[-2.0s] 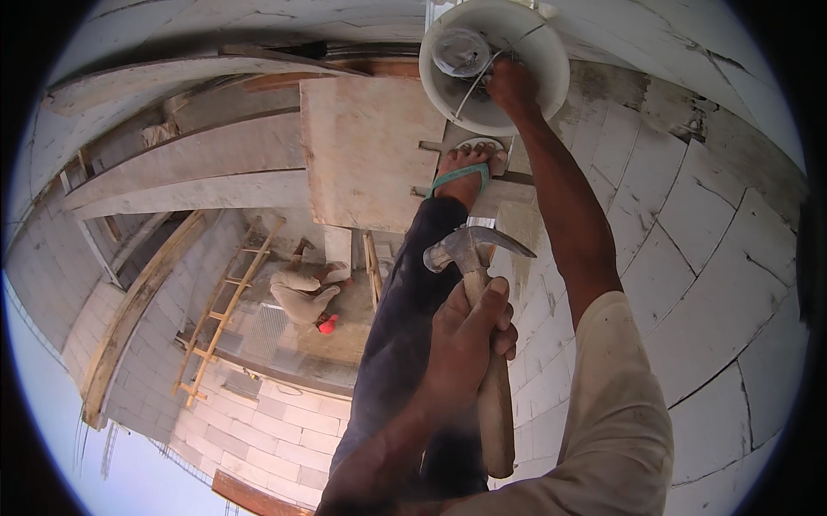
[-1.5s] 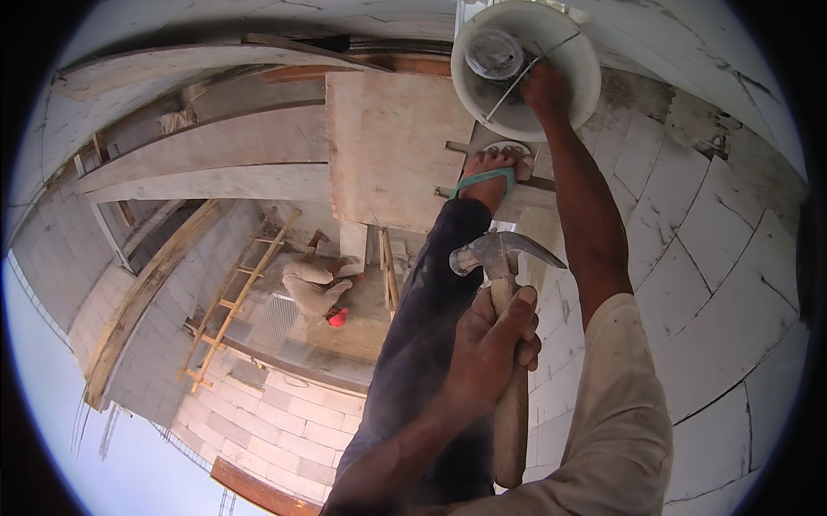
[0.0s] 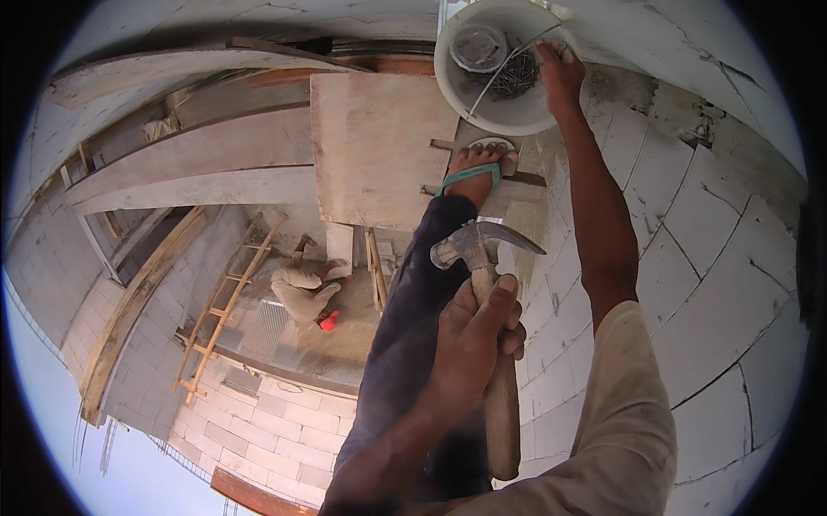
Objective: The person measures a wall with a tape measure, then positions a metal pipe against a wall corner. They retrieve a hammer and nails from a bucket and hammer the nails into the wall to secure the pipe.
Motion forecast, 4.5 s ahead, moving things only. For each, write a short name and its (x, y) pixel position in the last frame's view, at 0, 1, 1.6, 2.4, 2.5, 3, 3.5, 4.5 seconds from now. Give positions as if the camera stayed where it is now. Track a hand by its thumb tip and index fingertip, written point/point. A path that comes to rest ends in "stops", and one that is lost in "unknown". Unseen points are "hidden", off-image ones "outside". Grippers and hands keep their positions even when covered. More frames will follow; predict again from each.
claw hammer with wooden handle: (491, 320) (497, 333) (517, 335) (546, 339) (540, 351) (529, 387) (531, 389) (533, 480)
light plywood board: (380, 150) (380, 150) (380, 150) (380, 150) (380, 150) (389, 141) (355, 187) hidden
small bunch of nails: (548, 49) (547, 312) (549, 347) (368, 214) (326, 168) hidden hidden hidden
left hand: (505, 277)/(508, 300) (532, 310)/(538, 296) (555, 339)/(557, 342) (367, 201)/(382, 202) (330, 164)/(343, 165) (333, 152)/(315, 146) (323, 225)/(316, 217) unknown
right hand: (540, 45)/(540, 48) (548, 315)/(567, 263) (568, 335)/(579, 281) (549, 307)/(551, 314) (541, 319)/(543, 326) (527, 364)/(530, 368) (526, 366)/(529, 368) (545, 469)/(540, 471)

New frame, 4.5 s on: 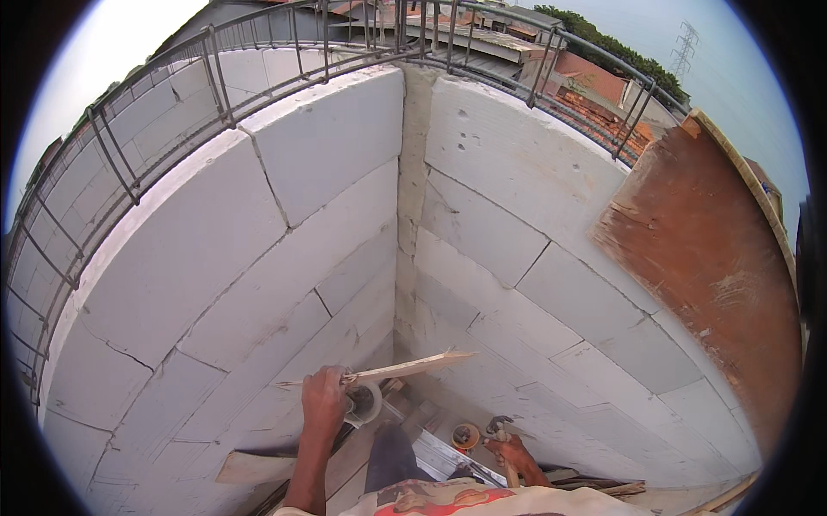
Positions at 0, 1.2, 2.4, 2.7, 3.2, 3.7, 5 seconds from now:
claw hammer with wooden handle: (505, 449) (507, 448) (483, 360) (468, 375) (515, 382) (546, 362) (402, 120)
light plywood board: (381, 372) (523, 109) (525, 117) (521, 114) (530, 112) (527, 107) (542, 123)
left hand: (344, 381)/(344, 373) (526, 23)/(527, 11) (513, 15)/(516, 3) (517, 16)/(518, 1) (504, 15)/(507, 3) (515, 23)/(520, 10) (536, 25)/(537, 28)
right hand: (486, 442)/(496, 445) (500, 425)/(505, 435) (475, 315)/(476, 319) (453, 356)/(459, 357) (503, 364)/(504, 375) (532, 344)/(536, 346) (387, 126)/(412, 129)

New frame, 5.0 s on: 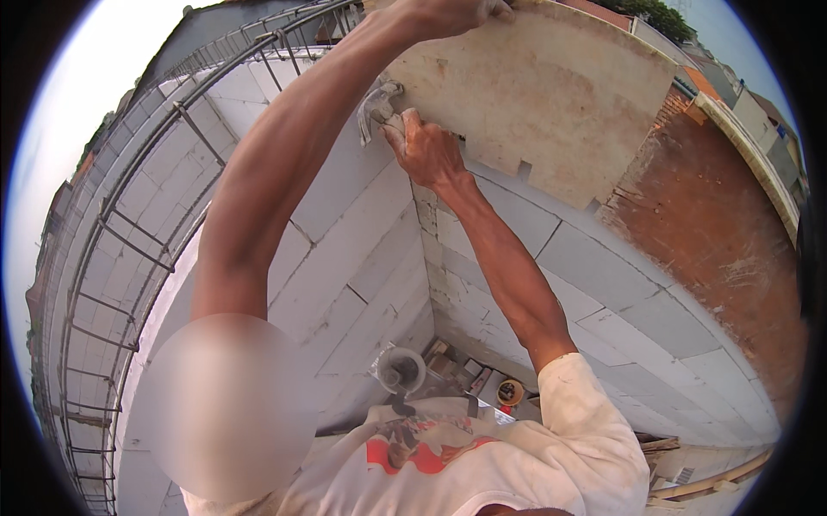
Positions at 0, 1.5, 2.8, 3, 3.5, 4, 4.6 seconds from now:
claw hammer with wooden handle: (394, 125) (486, 242) (528, 296) (501, 327) (495, 265) (472, 252) (464, 214)
light plywood board: (536, 103) (531, 90) (514, 85) (527, 87) (525, 86) (517, 82) (519, 79)
left hand: (510, 9)/(512, 9) (524, 108)/(488, 73) (517, 111)/(485, 78) (530, 112)/(498, 78) (538, 109)/(505, 72) (531, 109)/(499, 72) (531, 108)/(498, 73)
right hand: (381, 135)/(406, 131) (477, 242)/(486, 232) (521, 283)/(515, 289) (488, 333)/(491, 334) (504, 247)/(480, 256) (478, 214)/(470, 220) (465, 199)/(462, 202)

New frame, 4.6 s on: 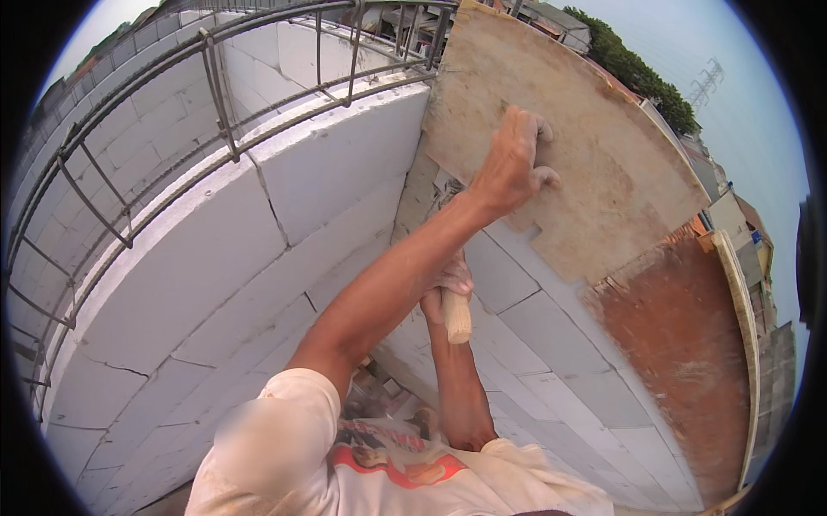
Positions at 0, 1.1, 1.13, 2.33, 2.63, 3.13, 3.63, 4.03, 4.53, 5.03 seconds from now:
claw hammer with wooden handle: (452, 258) (569, 219) (568, 223) (450, 261) (454, 270) (582, 207) (556, 143) (565, 152) (567, 137) (624, 197)
light plywood board: (558, 148) (559, 155) (562, 154) (559, 157) (564, 161) (561, 169) (554, 163) (558, 158) (561, 149) (560, 152)
small bunch of nails: hidden (504, 127) (506, 129) (514, 129) (521, 132) (518, 133) (521, 138) (524, 142) (521, 145) (518, 149)
left hand: (555, 178)/(543, 136) (539, 174)/(519, 113) (540, 174)/(521, 115) (547, 177)/(526, 115) (551, 178)/(533, 116) (542, 169)/(530, 116) (547, 166)/(536, 115) (549, 165)/(538, 116) (550, 166)/(545, 123) (554, 162)/(548, 156)
right hand: (456, 242)/(456, 247) (546, 230)/(538, 221) (549, 238)/(535, 228) (462, 235)/(458, 239) (469, 237)/(458, 246) (541, 200)/(543, 197) (534, 135)/(537, 139) (544, 143)/(549, 149) (543, 142)/(545, 141) (587, 176)/(582, 181)

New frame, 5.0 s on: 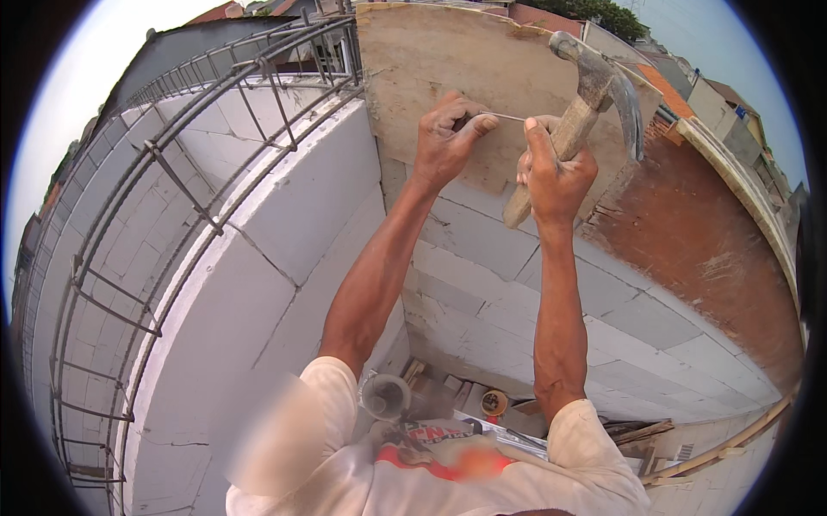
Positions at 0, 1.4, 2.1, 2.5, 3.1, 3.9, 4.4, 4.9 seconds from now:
claw hammer with wooden handle: (572, 126) (586, 266) (615, 268) (602, 260) (612, 253) (596, 255) (592, 261) (586, 288)
light plywood board: (498, 110) (496, 122) (500, 114) (500, 131) stops
small bunch of nails: (459, 124) hidden hidden hidden hidden hidden (516, 166) (520, 165)
single steel nail: (509, 117) (527, 171) (539, 179) (547, 180) (547, 181) (546, 184) stops
left hand: (496, 121)/(489, 118) (536, 171)/(537, 170) (544, 179)/(544, 179) (541, 178)/(547, 180) (537, 181)/(547, 183) (532, 182)/(547, 181) (533, 169)/(532, 159) (533, 167)/(531, 153)
right hand: (529, 122)/(527, 129) (594, 275)/(562, 275) (608, 312)/(591, 293) (583, 283)/(593, 273) (593, 285)/(592, 275) (596, 285)/(581, 293) (583, 291)/(572, 288) (571, 277)/(568, 279)

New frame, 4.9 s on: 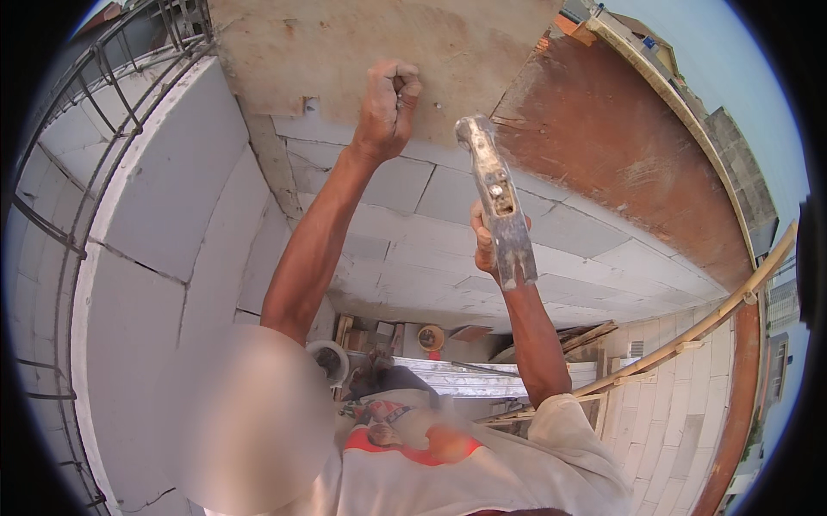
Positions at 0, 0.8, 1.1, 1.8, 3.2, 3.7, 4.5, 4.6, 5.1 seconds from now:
claw hammer with wooden handle: (496, 206) (464, 190) (455, 277) (436, 312) (440, 298) (437, 99) (328, 93) (320, 76) (360, 54)
light plywood board: (375, 54) (364, 34) (369, 41) stops
small bunch of nails: (398, 86) (376, 85) hidden hidden hidden hidden hidden hidden hidden
single steel nail: hidden hidden hidden hidden (261, 65) (284, 68) (277, 78) (274, 74) (283, 74)
left hand: (414, 87)/(410, 72) (401, 87)/(395, 72) (418, 252)/(436, 273) (404, 337)/(404, 342) (268, 66)/(265, 57) (283, 64)/(281, 65) (289, 73)/(284, 73) (284, 75)/(280, 76) (298, 75)/(271, 72)
right hand: (477, 197)/(473, 201) (450, 219)/(452, 221) (427, 294)/(434, 277) (414, 330)/(417, 331) (420, 324)/(427, 322) (422, 185)/(393, 155) (344, 129)/(362, 120) (340, 121)/(363, 127) (353, 118)/(362, 126)

